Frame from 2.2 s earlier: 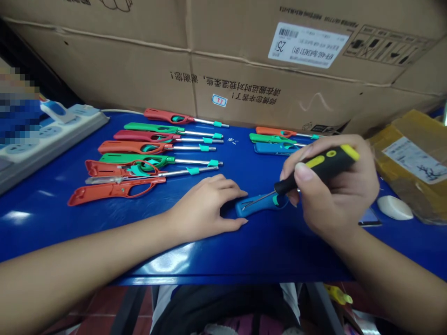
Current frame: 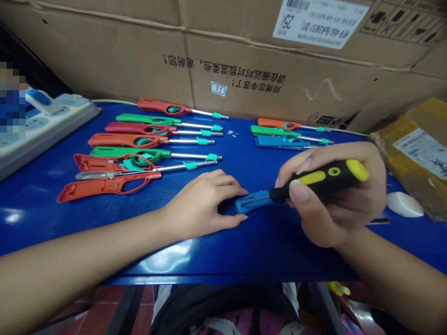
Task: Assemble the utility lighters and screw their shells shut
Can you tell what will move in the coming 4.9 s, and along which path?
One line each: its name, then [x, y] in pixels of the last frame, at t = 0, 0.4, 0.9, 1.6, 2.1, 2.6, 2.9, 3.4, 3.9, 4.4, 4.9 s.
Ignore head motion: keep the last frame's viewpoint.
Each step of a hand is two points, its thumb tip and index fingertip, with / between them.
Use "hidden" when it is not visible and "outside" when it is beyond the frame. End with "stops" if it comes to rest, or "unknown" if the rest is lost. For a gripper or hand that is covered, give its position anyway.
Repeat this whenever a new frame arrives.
black and yellow screwdriver: [306, 183] [306, 182] [303, 181] [287, 170] [292, 176] [294, 177] [292, 180] [289, 177] [296, 182] [293, 173] [291, 178]
right hand: [289, 184]/[304, 177] [286, 182]/[302, 173] [283, 183]/[302, 174] [280, 184]/[282, 131] [275, 183]/[285, 160] [299, 185]/[288, 139] [305, 182]/[289, 138] [289, 187]/[284, 141] [287, 187]/[277, 158] [307, 183]/[293, 123] [291, 185]/[281, 150]

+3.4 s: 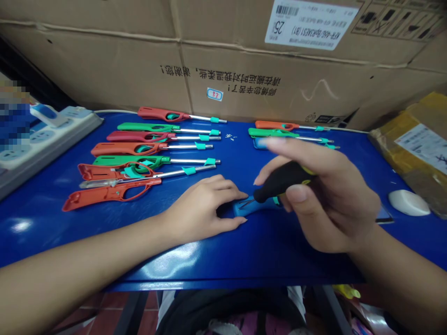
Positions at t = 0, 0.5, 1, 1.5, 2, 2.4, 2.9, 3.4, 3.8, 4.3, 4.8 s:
black and yellow screwdriver: [279, 181] [289, 186] [284, 177] [283, 182] [291, 180] [289, 180] [283, 175] [281, 182] [281, 189] [290, 203] [287, 193]
blue utility lighter: [265, 203] [261, 203] [269, 201] [268, 203] [262, 203] [262, 203] [269, 201] [265, 203] [257, 206] [256, 202] [252, 206]
right hand: [282, 191]/[270, 148] [280, 191]/[269, 163] [298, 187]/[280, 129] [285, 189]/[272, 156] [268, 185]/[273, 159] [270, 182]/[277, 154] [288, 176]/[276, 140] [289, 187]/[271, 157] [279, 202]/[264, 168] [263, 211]/[263, 194] [283, 199]/[267, 167]

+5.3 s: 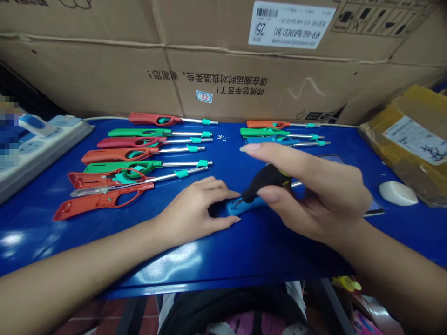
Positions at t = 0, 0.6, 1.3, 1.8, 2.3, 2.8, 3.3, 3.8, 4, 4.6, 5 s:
black and yellow screwdriver: [263, 181] [257, 194] [260, 195] [265, 188] [257, 196] [256, 203] [260, 189] [374, 79] [318, 112] [308, 125] [356, 102]
blue utility lighter: [254, 204] [239, 206] [238, 206] [237, 206] [237, 207] [234, 207] [238, 207] [258, 192] [257, 186] [230, 132] [255, 111]
left hand: [238, 218]/[243, 200] [239, 216]/[243, 199] [239, 216]/[243, 198] [240, 217]/[242, 201] [241, 215]/[243, 197] [241, 213]/[244, 197] [237, 211]/[238, 199] [218, 201]/[223, 189] [220, 194]/[222, 189] [207, 149]/[201, 148] [237, 127]/[225, 125]
right hand: [261, 187]/[242, 158] [277, 201]/[234, 176] [249, 204]/[230, 174] [248, 199]/[237, 167] [247, 209]/[231, 181] [245, 213]/[228, 184] [238, 208]/[237, 171] [345, 79]/[341, 80] [305, 110]/[306, 106] [303, 130]/[297, 125] [355, 92]/[347, 99]

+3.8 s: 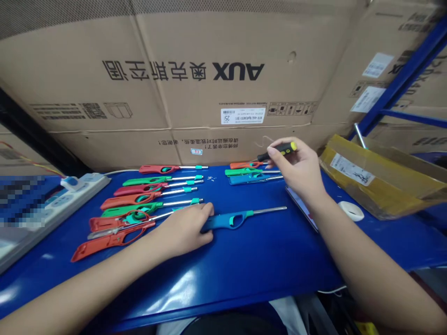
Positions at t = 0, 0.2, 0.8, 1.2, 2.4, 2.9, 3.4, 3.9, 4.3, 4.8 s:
black and yellow screwdriver: [279, 150] [271, 159] [270, 166] [291, 153] [286, 159] [258, 196] [255, 215] [260, 206] [258, 197] [258, 195]
blue utility lighter: [234, 220] [233, 215] [212, 179] [229, 163] hidden hidden [244, 166] stops
orange utility lighter: [251, 165] [251, 165] [251, 165] [251, 165] hidden [247, 167] [235, 202] [224, 217] [222, 208] [225, 202]
left hand: [208, 231]/[212, 220] [209, 225]/[211, 220] [199, 191]/[195, 189] [220, 172]/[213, 171] unknown
right hand: [265, 151]/[267, 149] [262, 159]/[263, 156] [267, 170]/[263, 166] [287, 148]/[287, 150] [282, 154]/[284, 157] [255, 185]/[259, 187] [260, 218]/[256, 215] [265, 206]/[261, 206] [260, 198]/[257, 199] [232, 201]/[224, 193]

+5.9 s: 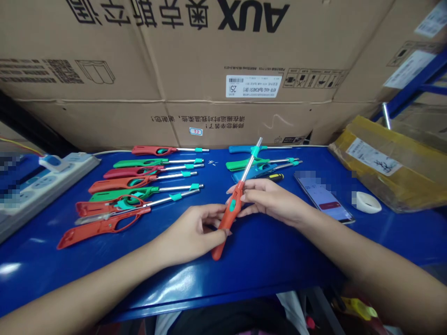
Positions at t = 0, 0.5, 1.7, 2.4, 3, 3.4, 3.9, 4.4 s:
orange utility lighter: [233, 207] [230, 210] [231, 214] [230, 215] [229, 218] [219, 202] [214, 196] [210, 194]
left hand: [234, 233]/[239, 219] [229, 221]/[231, 196] [238, 228]/[234, 204] [234, 239]/[233, 206] [234, 240]/[233, 208] [229, 217]/[220, 192] [231, 216]/[215, 182] [230, 215]/[210, 178]
right hand: [237, 199]/[230, 194] [227, 199]/[230, 191] [230, 210]/[230, 197] [229, 210]/[231, 197] [228, 212]/[228, 200] [229, 235]/[223, 200] [228, 233]/[219, 203] [223, 236]/[229, 212]

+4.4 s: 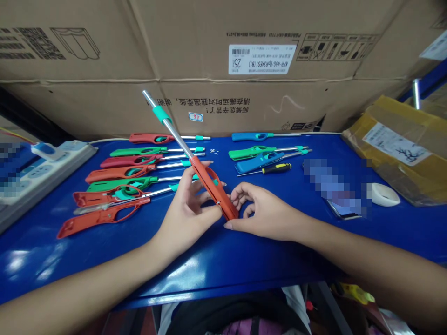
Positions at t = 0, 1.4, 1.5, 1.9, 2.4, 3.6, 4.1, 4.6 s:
orange utility lighter: [210, 184] [214, 192] [214, 192] [217, 200] [216, 205] [215, 208] [218, 209] [216, 214]
orange lighter shell half: hidden [228, 198] [229, 199] [230, 212] [227, 213] [206, 234] [208, 247] [208, 247]
left hand: [232, 208]/[211, 167] [219, 181]/[214, 170] [221, 183]/[216, 172] [225, 193]/[221, 179] [219, 198]/[223, 184] [230, 217]/[234, 214] [229, 211]/[233, 192] [210, 223]/[204, 212]
right hand: [224, 228]/[231, 204] [234, 225]/[231, 210] [235, 220]/[230, 209] [229, 214]/[227, 206] [227, 224]/[218, 193] [247, 201]/[231, 197] [260, 204]/[259, 211] [249, 205]/[242, 199]

